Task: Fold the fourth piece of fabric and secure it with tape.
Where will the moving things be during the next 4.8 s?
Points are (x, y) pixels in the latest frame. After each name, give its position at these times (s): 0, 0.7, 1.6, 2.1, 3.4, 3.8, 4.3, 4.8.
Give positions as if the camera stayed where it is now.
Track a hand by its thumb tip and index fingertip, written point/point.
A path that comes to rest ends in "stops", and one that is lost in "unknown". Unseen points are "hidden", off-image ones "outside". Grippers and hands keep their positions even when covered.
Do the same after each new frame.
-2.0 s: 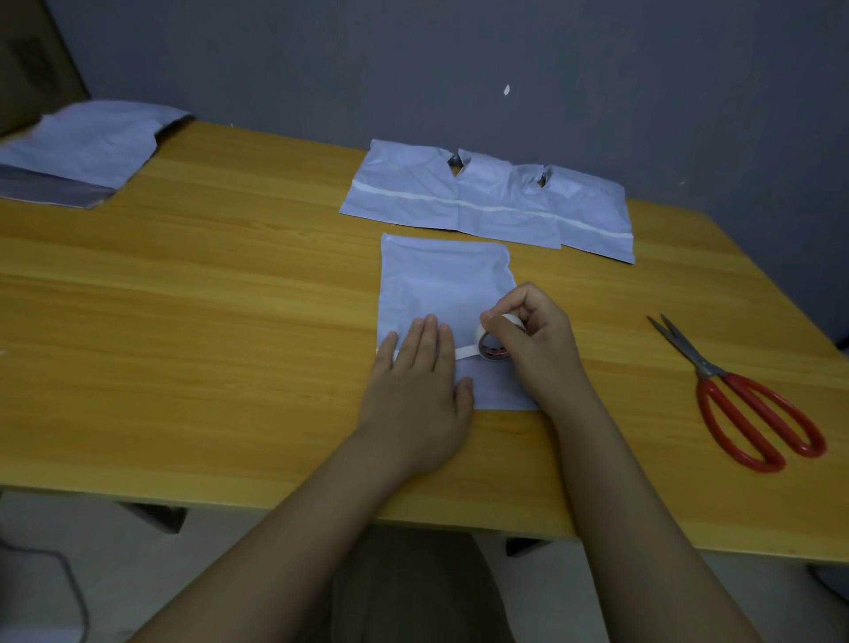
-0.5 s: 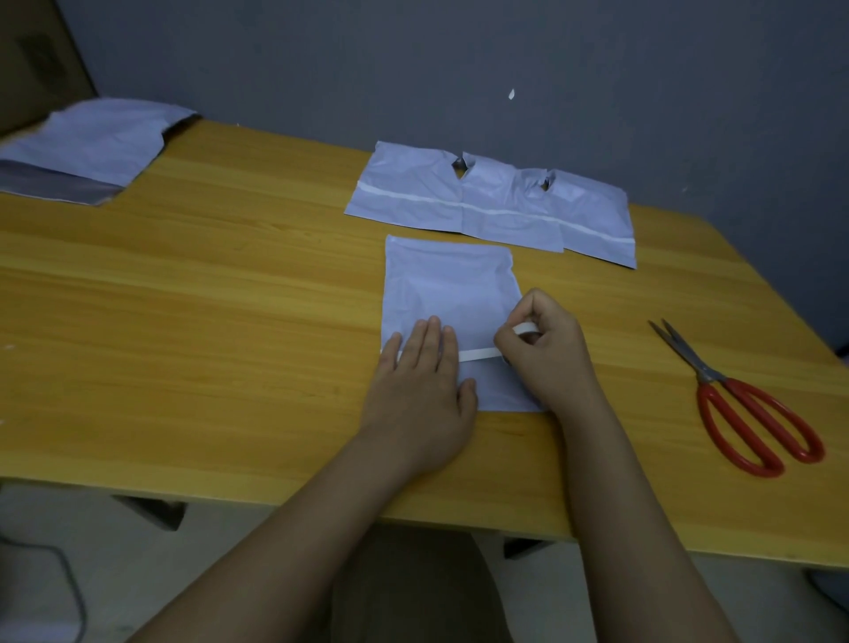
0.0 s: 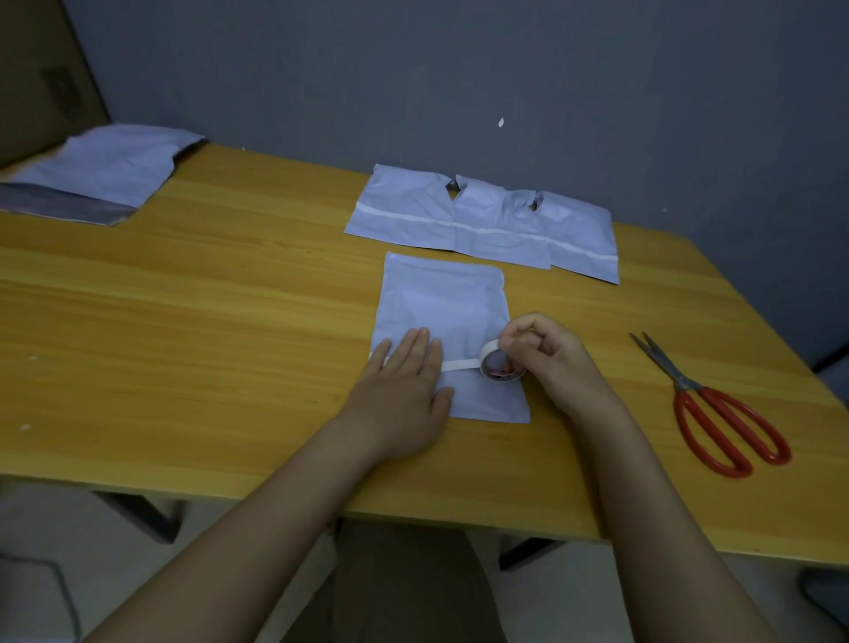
left hand: (448, 378)/(438, 329) (424, 370)/(419, 321) (439, 373)/(430, 344) (438, 378)/(424, 379) (452, 391)/(427, 389) (460, 388)/(434, 386) (456, 389)/(433, 396) (459, 390)/(451, 377)
right hand: (502, 339)/(502, 344) (482, 342)/(485, 348) (478, 346)/(481, 350) (481, 343)/(481, 348) (479, 345)/(480, 349) (485, 342)/(487, 349) (486, 345)/(489, 354) (479, 348)/(491, 347)

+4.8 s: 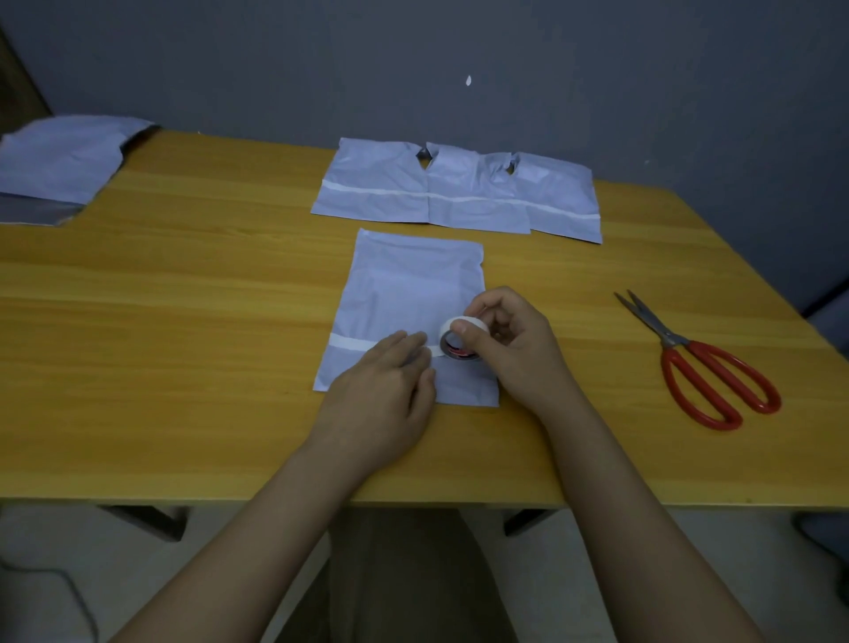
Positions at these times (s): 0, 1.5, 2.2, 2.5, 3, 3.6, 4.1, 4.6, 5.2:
small white tape roll: (463, 338) (492, 342) stops
left hand: (435, 367)/(430, 354) (432, 365)/(431, 341) (436, 376)/(410, 380) (457, 355)/(429, 365) (468, 361)/(435, 356) (483, 363)/(451, 339) (469, 367)/(442, 352) (478, 363)/(456, 344) (471, 370)/(458, 368)
right hand: (455, 321)/(467, 319) (490, 318)/(490, 328) (493, 322)/(493, 332) (490, 320)/(494, 328) (487, 322)/(490, 330) (489, 330)/(484, 330) (487, 325)/(485, 318) (480, 325)/(485, 327) (491, 327)/(475, 314)

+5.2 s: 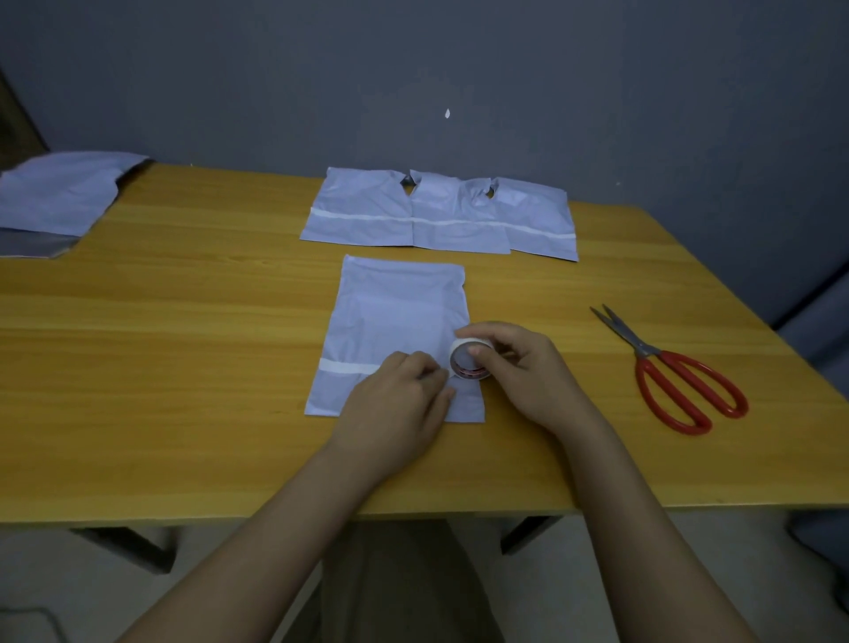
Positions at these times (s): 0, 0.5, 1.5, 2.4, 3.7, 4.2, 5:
small white tape roll: (471, 358) (467, 351) (490, 362) (488, 365) (490, 355) (504, 356) (504, 359)
left hand: (453, 384)/(442, 384) (447, 389)/(446, 371) (447, 386)/(447, 367) (486, 400)/(443, 392) (474, 393)/(459, 379) (475, 393)/(462, 373) (482, 400)/(457, 391)
right hand: (472, 343)/(456, 331) (463, 336)/(438, 334) (483, 351)/(460, 344) (493, 351)/(465, 340) (505, 343)/(484, 322) (520, 344)/(497, 324) (521, 346)/(494, 326)

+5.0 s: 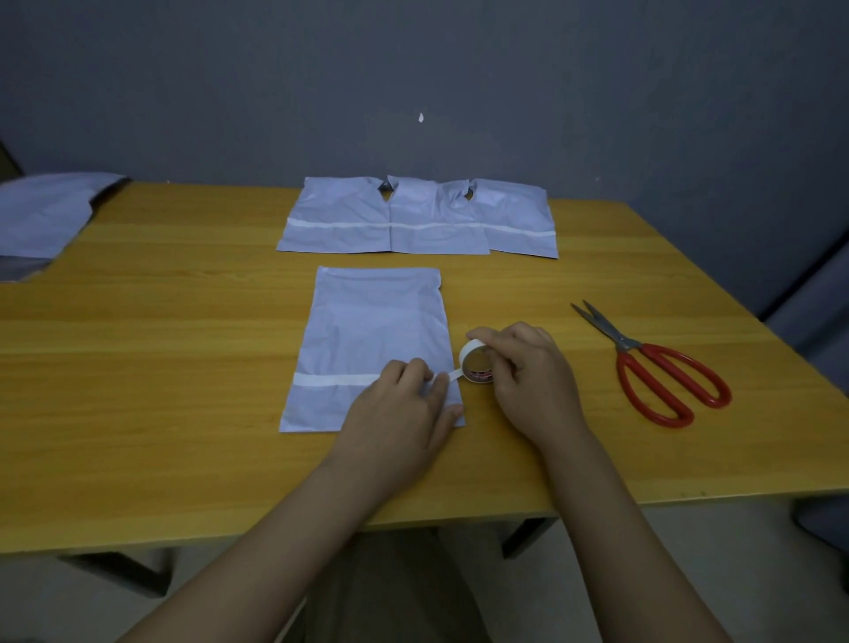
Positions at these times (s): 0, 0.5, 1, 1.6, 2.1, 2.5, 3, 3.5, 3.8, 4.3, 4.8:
lavender fabric pouch: (375, 347) (375, 347) (375, 347) (375, 347) (375, 347) (405, 351) (423, 362) stops
small white tape roll: (480, 361) (482, 361) (480, 361) (478, 361) (479, 362) (513, 339) (522, 329) (517, 331) (513, 327) (522, 311) (523, 305)
red-handled scissors: (650, 365) (650, 365) (650, 365) (650, 365) (650, 365) (650, 365) (659, 358) (627, 366) (631, 373) (628, 406) (618, 385)
left hand: (457, 403)/(436, 395) (459, 388)/(455, 356) (474, 402)/(454, 362) (496, 406)/(454, 358) (469, 414)/(453, 380) (526, 400)/(485, 365) (526, 324)/(510, 336) (516, 324)/(516, 330) (505, 322)/(515, 328) (513, 308)/(523, 310) (517, 301)/(522, 304)
right hand: (497, 346)/(469, 327) (498, 345)/(471, 326) (496, 348)/(469, 329) (489, 347)/(464, 329) (491, 346)/(468, 329) (521, 318)/(505, 307) (617, 343)/(627, 320) (617, 375)/(636, 372) (597, 381)/(635, 375) (586, 427)/(631, 410) (585, 396)/(621, 395)

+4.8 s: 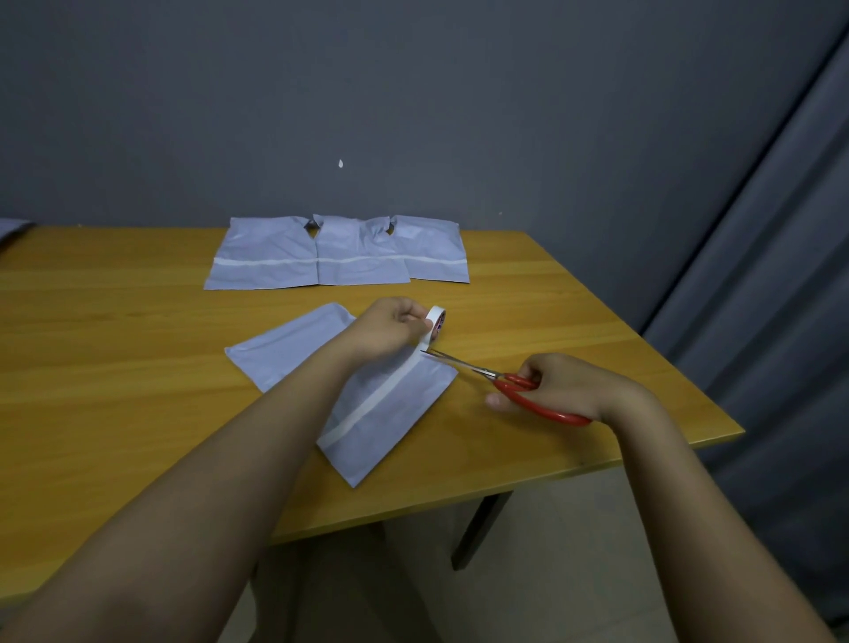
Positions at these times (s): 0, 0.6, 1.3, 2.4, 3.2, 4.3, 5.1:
lavender fabric pouch: (341, 382) (341, 382) (341, 382) (341, 382) (396, 354) (410, 338) (415, 340)
small white tape roll: (434, 325) (435, 319) (435, 315) (483, 325) hidden (498, 320) (498, 320)
red-handled scissors: (508, 383) (477, 371) (479, 371) (538, 388) stops
left hand: (428, 321)/(433, 324) (433, 320)/(436, 321) (434, 316)/(437, 318) (477, 325)/(485, 334) (434, 349)/(411, 302) (433, 354)/(434, 339) (429, 372)/(429, 356)
right hand: (482, 395)/(515, 392) (451, 374)/(486, 382) (457, 376)/(493, 383) (483, 329)/(465, 307) (479, 325)/(472, 332) (467, 368)/(472, 343) (439, 388)/(438, 362)

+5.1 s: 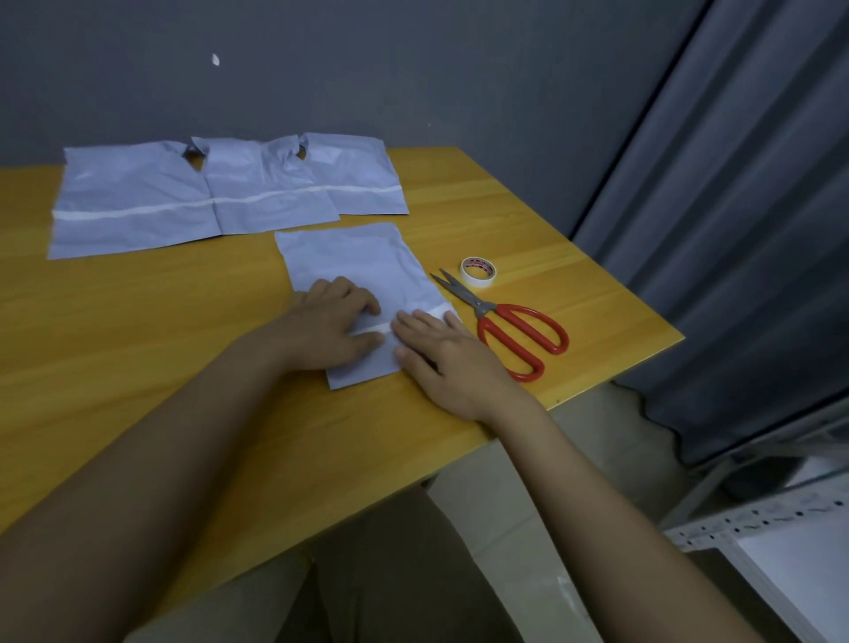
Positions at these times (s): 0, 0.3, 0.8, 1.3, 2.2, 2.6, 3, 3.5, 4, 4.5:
red-handled scissors: (501, 322) (501, 322) (512, 318) (523, 321) stops
left hand: (384, 329)/(379, 309) (390, 336)/(395, 294) (394, 334)/(396, 286) (395, 334)/(392, 284) (383, 325)/(358, 292) (357, 368)/(329, 301) (352, 376)/(320, 312) (355, 380)/(320, 312) (357, 380)/(322, 313) (328, 384)/(298, 313)
right hand: (399, 347)/(392, 315) (411, 341)/(398, 319) (441, 316)/(443, 292) (417, 336)/(400, 308) (427, 324)/(409, 283) (373, 361)/(341, 328) (357, 375)/(322, 343) (376, 360)/(343, 336) (435, 331)/(415, 306) (432, 310)/(424, 271)

